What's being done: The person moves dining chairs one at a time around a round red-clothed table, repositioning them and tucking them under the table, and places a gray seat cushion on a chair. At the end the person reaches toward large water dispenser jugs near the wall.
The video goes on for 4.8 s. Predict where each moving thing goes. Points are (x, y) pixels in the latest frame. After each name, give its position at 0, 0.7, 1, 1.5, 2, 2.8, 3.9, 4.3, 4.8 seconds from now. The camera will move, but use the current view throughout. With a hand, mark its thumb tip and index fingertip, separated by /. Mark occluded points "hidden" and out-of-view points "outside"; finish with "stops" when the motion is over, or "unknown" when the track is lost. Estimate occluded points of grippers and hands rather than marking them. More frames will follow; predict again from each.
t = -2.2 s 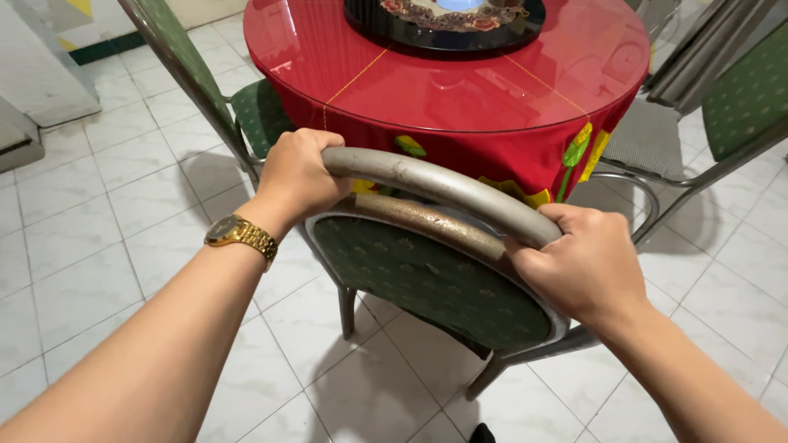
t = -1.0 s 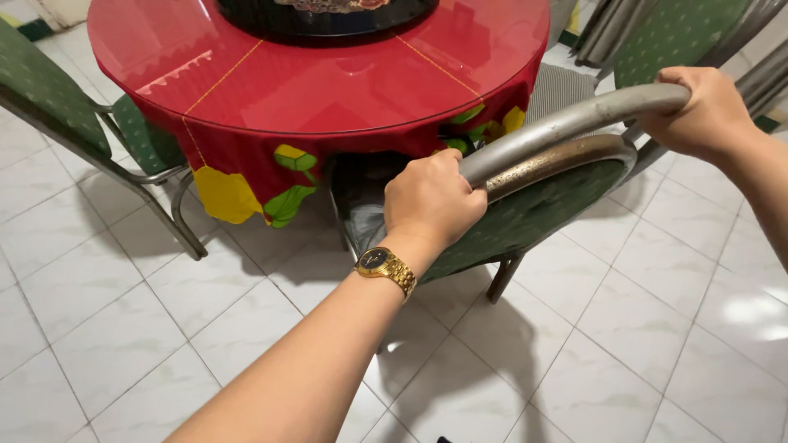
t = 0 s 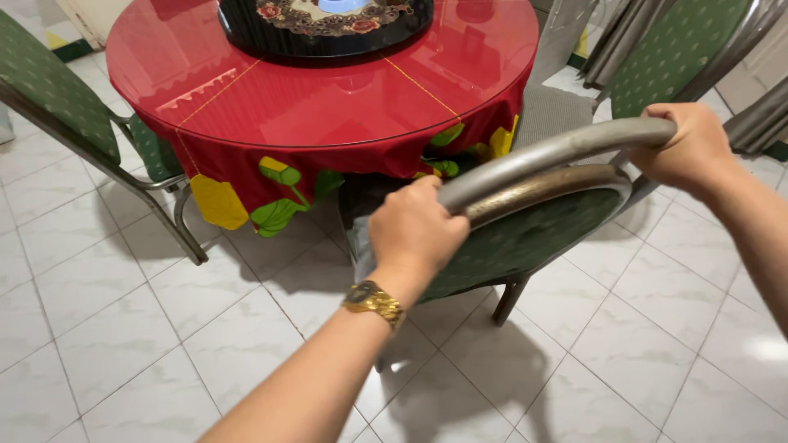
green metal-framed chair with gray cushion: (517, 240) (537, 284) stops
green metal-framed chair: (98, 129) (98, 129) (98, 129) (98, 129) (98, 129) (98, 129) (98, 129) (26, 27) (110, 46)
left hand: (454, 214)/(443, 194) (447, 222)/(436, 223) (366, 248)/(360, 250) (341, 239)/(339, 244) (358, 246)/(355, 247) (308, 259)/(308, 264) (90, 112)/(97, 112) (52, 90)/(61, 89) (68, 57)/(77, 55)
right hand: (630, 153)/(642, 151) (550, 143)/(536, 120) (463, 214)/(469, 197) (489, 212)/(509, 202) (491, 251)/(511, 233) (392, 283)/(391, 289) (139, 62)/(159, 56) (112, 26)/(142, 23) outside/(138, 31)

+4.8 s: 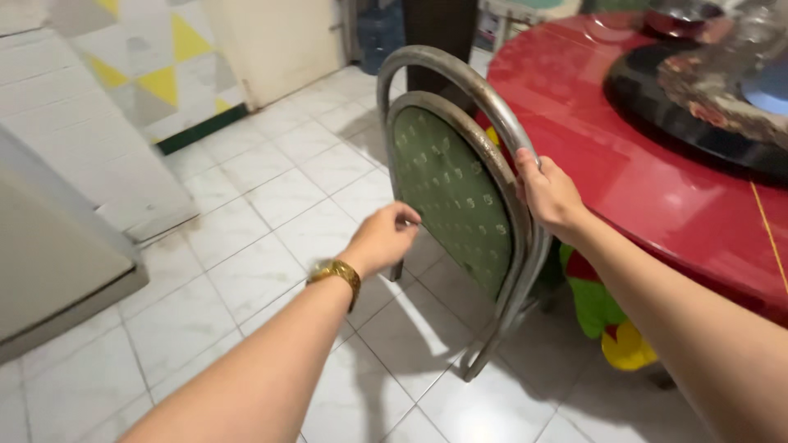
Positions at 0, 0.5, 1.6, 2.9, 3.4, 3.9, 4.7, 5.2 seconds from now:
green metal-framed chair: (458, 203) (385, 215) (506, 364) outside outside outside (656, 395) (646, 337)
left hand: (417, 228)/(417, 220) (407, 122)/(409, 142) (424, 229)/(414, 175) outside outside (717, 417)/(705, 408) (549, 233)/(534, 238) (566, 200)/(557, 203)
right hand: (522, 148)/(522, 187) (423, 201)/(441, 223) (679, 434)/(688, 437) outside outside outside outside outside

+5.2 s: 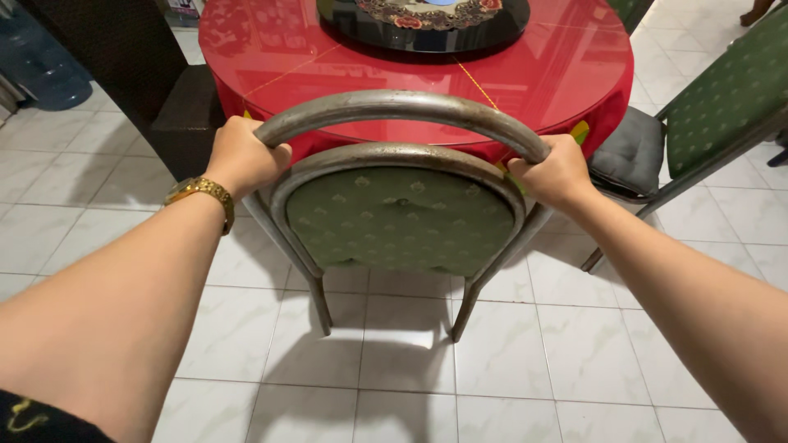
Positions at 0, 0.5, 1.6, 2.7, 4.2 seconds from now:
green metal-framed chair: (396, 224) (403, 228) (306, 223) hidden hidden
left hand: (283, 149)/(279, 155) (291, 156)/(282, 151) (53, 200)/(45, 173) outside outside
right hand: (517, 163)/(524, 168) (514, 188)/(519, 186) (156, 110)/(168, 107) (12, 87)/(23, 89) outside

